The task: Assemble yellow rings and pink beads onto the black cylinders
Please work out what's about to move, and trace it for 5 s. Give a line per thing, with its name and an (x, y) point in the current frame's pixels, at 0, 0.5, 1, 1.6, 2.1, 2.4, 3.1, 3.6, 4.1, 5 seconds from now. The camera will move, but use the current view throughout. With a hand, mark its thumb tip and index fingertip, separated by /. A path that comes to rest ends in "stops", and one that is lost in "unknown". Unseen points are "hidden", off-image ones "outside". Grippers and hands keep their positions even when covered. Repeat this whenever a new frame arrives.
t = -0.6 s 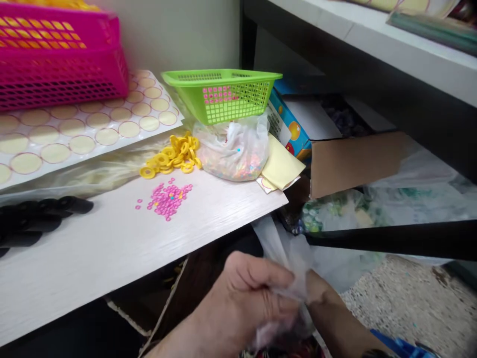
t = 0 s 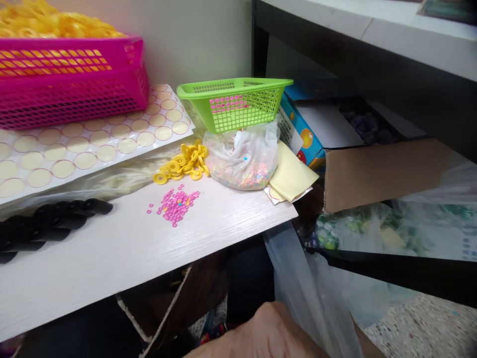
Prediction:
translucent plastic bag: (309, 293) (298, 286) (290, 281) (277, 303) (262, 245) (262, 245) (262, 245) (262, 245) (262, 245) hidden
black cylinder: hidden hidden hidden hidden (60, 265) (66, 255) (14, 282) (13, 275) outside outside
black cylinder: hidden hidden hidden hidden (89, 249) (99, 232) (47, 252) (97, 228) (79, 232) (74, 232)
black cylinder: hidden hidden hidden hidden (87, 229) (68, 239) (68, 239) (68, 239) (68, 239) (38, 261)

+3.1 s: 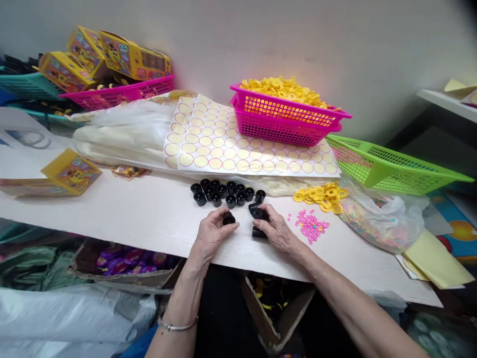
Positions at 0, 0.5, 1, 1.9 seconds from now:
black cylinder: (229, 219) (219, 212) stops
black cylinder: (259, 213) (273, 210) stops
black cylinder: (253, 207) (253, 207) (253, 207) (244, 213)
black cylinder: (259, 233) (259, 233) (259, 233) (213, 225)
left hand: (238, 221)/(231, 210) (228, 210)/(225, 217) (236, 233)/(238, 220) (220, 231)/(213, 222)
right hand: (256, 221)/(256, 211) (270, 215)/(269, 211) (276, 206)/(273, 199) (244, 221)/(239, 213)

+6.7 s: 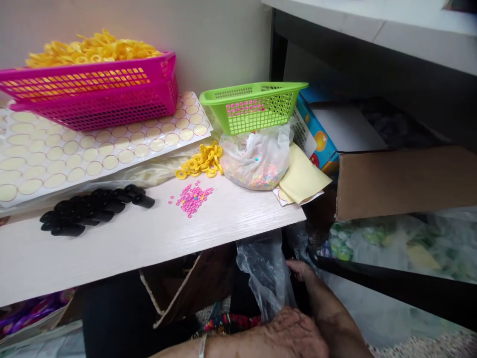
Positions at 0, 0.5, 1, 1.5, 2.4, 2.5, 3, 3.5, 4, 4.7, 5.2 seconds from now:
translucent plastic bag: (267, 278) (266, 277) (265, 276) (270, 263) stops
black cylinder: hidden hidden hidden hidden hidden hidden (131, 217) (144, 194) (134, 195) stops
black cylinder: hidden hidden hidden hidden hidden hidden (144, 217) (143, 226) (141, 226) (138, 202) (143, 190)
black cylinder: hidden hidden hidden hidden (96, 242) (98, 242) (119, 234) stops

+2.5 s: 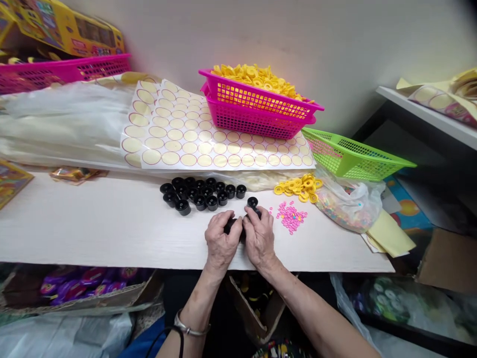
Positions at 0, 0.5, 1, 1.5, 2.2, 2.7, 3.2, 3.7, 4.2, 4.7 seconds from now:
black cylinder: hidden (259, 212) (255, 193) (250, 191) stops
black cylinder: hidden (266, 216) (264, 224) (264, 223) (270, 202) (259, 190) stops
black cylinder: hidden (253, 228) (252, 228) (252, 228) (252, 228) (252, 228) (253, 223) (259, 199) stops
black cylinder: (231, 226) (240, 224) (240, 225) (239, 223) (240, 223) (239, 224) (239, 223) (238, 224) (237, 223) (250, 216)
left hand: (239, 219)/(236, 213) (247, 219)/(243, 215) (247, 218)/(243, 215) (247, 218)/(243, 215) (247, 218)/(243, 215) (247, 218)/(243, 215) (244, 216)/(242, 217) (245, 216)/(239, 213) (229, 214)/(230, 204) (220, 214)/(218, 207)
right hand: (248, 218)/(244, 208) (258, 217)/(263, 205) (260, 200)/(248, 190) (266, 219)/(263, 210) (270, 206)/(266, 198) (262, 195)/(261, 187) (255, 231)/(251, 219) (259, 203)/(256, 199) (248, 225)/(241, 215) (250, 225)/(246, 212)

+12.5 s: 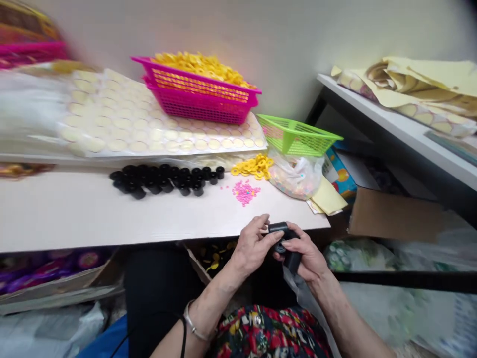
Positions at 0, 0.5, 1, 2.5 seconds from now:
black cylinder: (278, 230) (170, 211) (159, 203) (164, 202)
black cylinder: (293, 261) (209, 202) (204, 196) (204, 187)
left hand: (279, 234)/(276, 220) (175, 217)/(173, 204) (164, 207)/(159, 203) (192, 214)/(188, 210)
right hand: (283, 245)/(285, 226) (203, 212)/(202, 191) (191, 207)/(201, 184) (212, 194)/(207, 189)

